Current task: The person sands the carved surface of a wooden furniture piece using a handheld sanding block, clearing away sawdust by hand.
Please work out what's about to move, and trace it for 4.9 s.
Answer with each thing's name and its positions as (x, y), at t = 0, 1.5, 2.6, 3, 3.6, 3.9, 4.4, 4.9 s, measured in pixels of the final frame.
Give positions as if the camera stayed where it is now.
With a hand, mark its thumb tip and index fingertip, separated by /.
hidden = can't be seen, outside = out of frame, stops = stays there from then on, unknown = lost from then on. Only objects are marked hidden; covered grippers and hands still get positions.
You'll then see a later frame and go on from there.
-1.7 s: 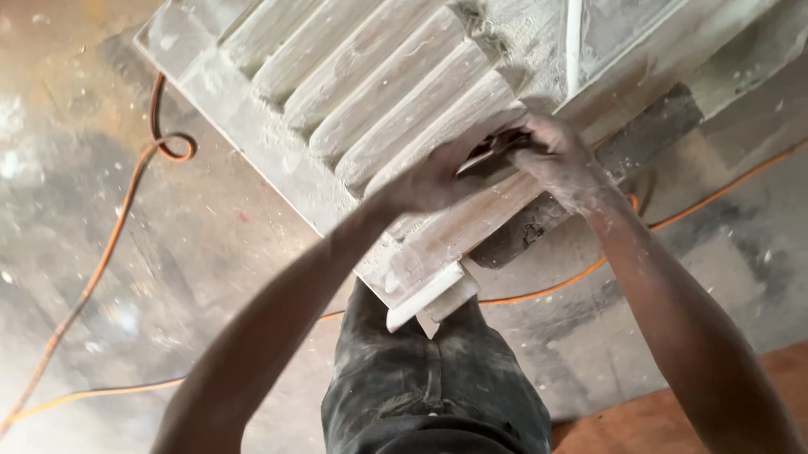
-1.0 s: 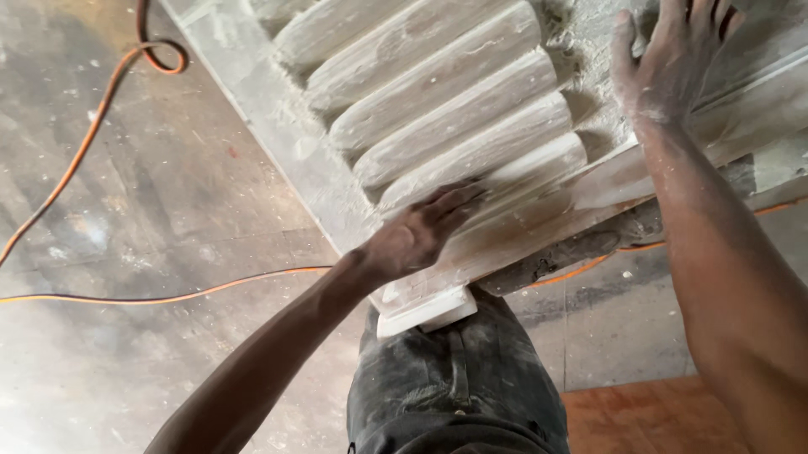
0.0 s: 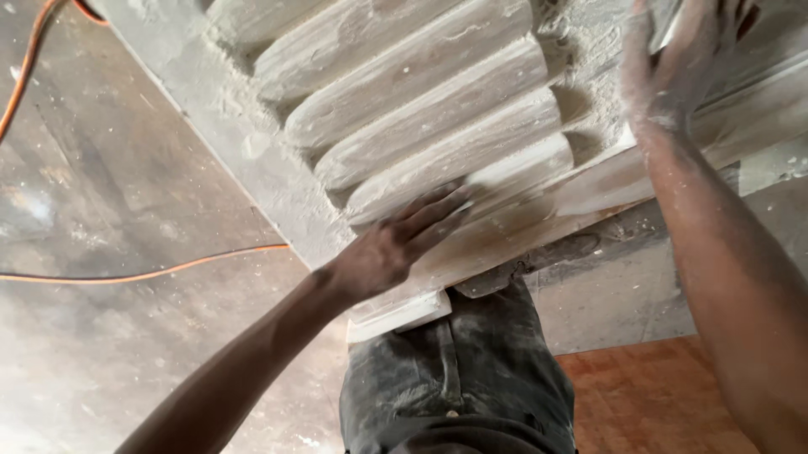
small folded gray sandpaper: (442, 202) (429, 204) (538, 147) (473, 189) (531, 154) (418, 214) (429, 215) (418, 217)
flat gray sanding block: (662, 23) (653, 16) hidden hidden hidden hidden outside outside
left hand: (446, 262)/(477, 206) (454, 241)/(474, 195) (561, 174)/(602, 137) (498, 222)/(528, 181) (552, 179)/(605, 151) (378, 236)/(452, 217) (420, 246)/(472, 225) (402, 262)/(448, 212)
right hand: (636, 12)/outside (640, 24)/outside (653, 18)/outside (661, 0)/outside (663, 20)/outside (645, 24)/outside (646, 0)/outside outside

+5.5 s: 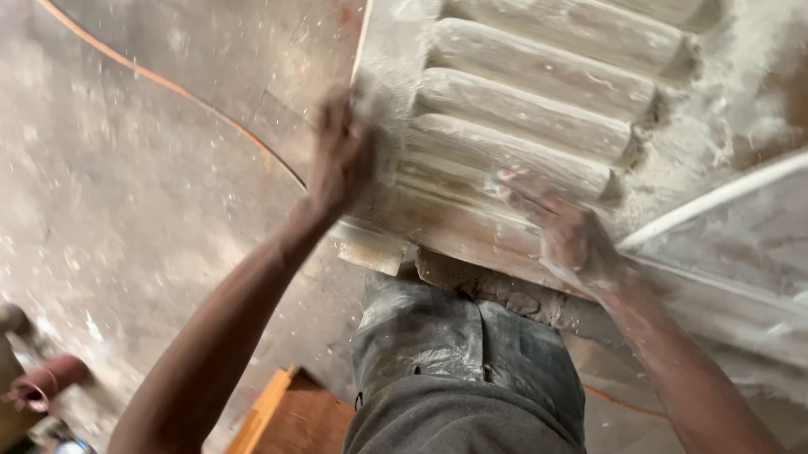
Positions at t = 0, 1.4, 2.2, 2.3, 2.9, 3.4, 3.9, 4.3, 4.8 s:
flat gray sanding block: (508, 184) (426, 153) (415, 151) (416, 151) (420, 155) (423, 159) (483, 175) (481, 175) (416, 161)
left hand: (387, 126)/(366, 84) (367, 111)/(351, 74) stops
right hand: (546, 206)/(502, 190) (441, 167)/(421, 145) (441, 175)/(417, 155) (455, 184)/(434, 165) (457, 177)/(434, 155) (449, 175)/(432, 160) (483, 179)/(466, 167) (487, 182)/(469, 168) (422, 180)/(411, 167)

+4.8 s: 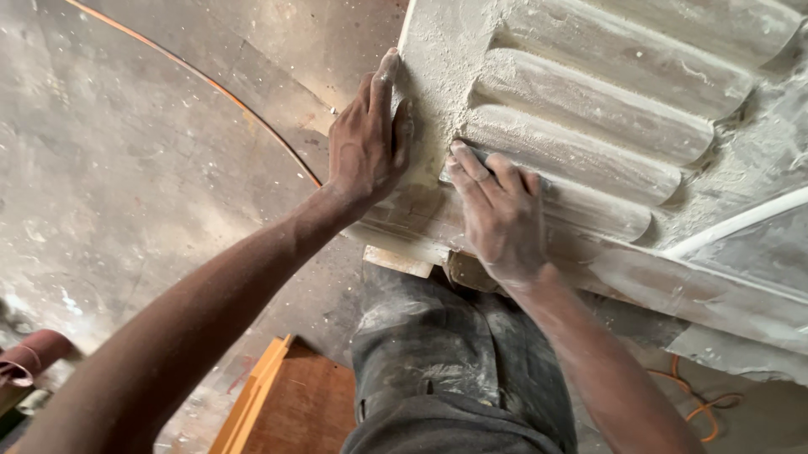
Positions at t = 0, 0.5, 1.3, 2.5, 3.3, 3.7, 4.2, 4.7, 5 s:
small folded gray sandpaper: (398, 91) (393, 91) (396, 92) (393, 96) (390, 94) (395, 92) (720, 4) hidden hidden
flat gray sanding block: (462, 165) (550, 195) (566, 185) hidden (617, 215) (662, 201) (719, 184) outside outside
left hand: (399, 106)/(385, 60) (398, 106)/(384, 60) (395, 108)/(382, 58) (398, 107)/(385, 63) (398, 103)/(382, 58) (419, 110)/(424, 60) (706, 47)/(732, 4) outside outside
right hand: (467, 186)/(457, 173) (514, 215)/(515, 194) (564, 189)/(543, 176) (516, 170)/(494, 164) (594, 221)/(582, 208) (634, 263)/(655, 237) (701, 202)/(744, 176) outside (799, 91)/outside

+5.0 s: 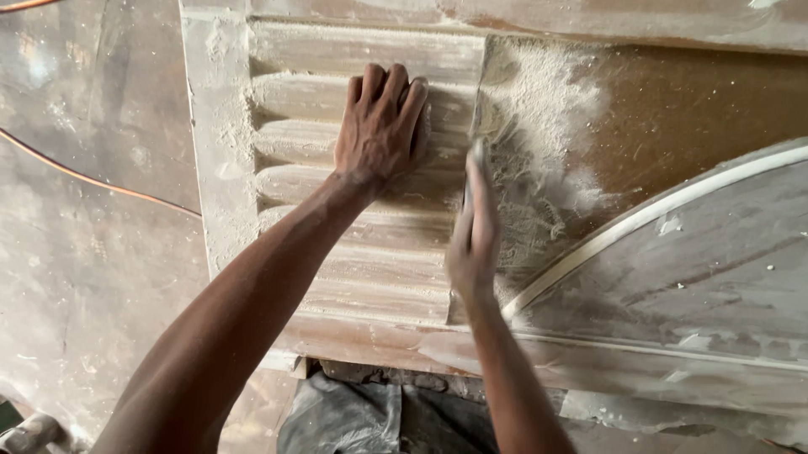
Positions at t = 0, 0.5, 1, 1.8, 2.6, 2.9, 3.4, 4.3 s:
flat gray sanding block: (472, 170) (494, 76) (484, 124) (492, 83) stops
left hand: (422, 109)/(415, 89) (426, 114)/(418, 93) (423, 120)/(419, 98) (427, 112)/(420, 89) (426, 128)/(417, 91) (426, 109)/(417, 83) (423, 115)/(417, 93) (430, 128)/(428, 99)
right hand: (476, 198)/(474, 156) (492, 105)/(497, 55) (486, 160)/(484, 110) (496, 111)/(493, 67) (494, 110)/(504, 67) (493, 103)/(504, 63) (492, 109)/(501, 61) (484, 115)/(495, 63)

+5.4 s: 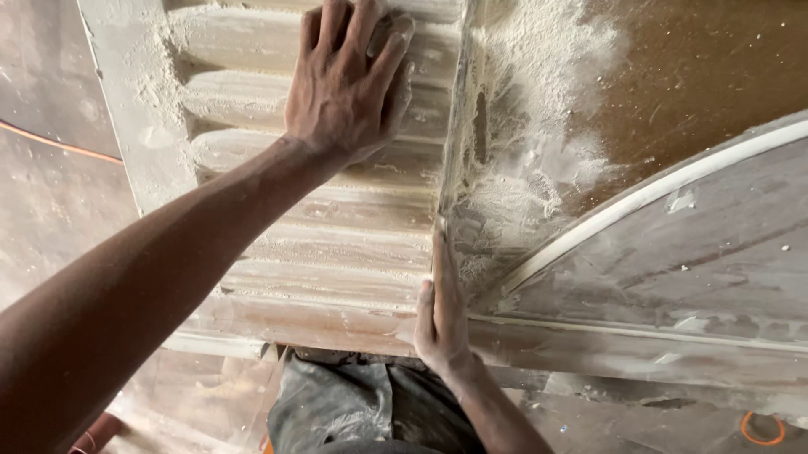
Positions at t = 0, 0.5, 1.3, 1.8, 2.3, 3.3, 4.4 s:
flat gray sanding block: (439, 246) (444, 234) (458, 169) (454, 228) (452, 189) (473, 17) (481, 151)
left hand: (399, 68)/(392, 38) (396, 75)/(399, 40) (399, 59)/(398, 25) (392, 67)/(398, 32) (398, 67)/(397, 33) (404, 66)/(409, 13) (393, 71)/(399, 28)
right hand: (429, 270)/(439, 220) (431, 260)/(443, 209) (460, 198)/(460, 145) (444, 258)/(459, 213) (451, 214)/(463, 159) (478, 70)/outside (492, 157)/(470, 120)

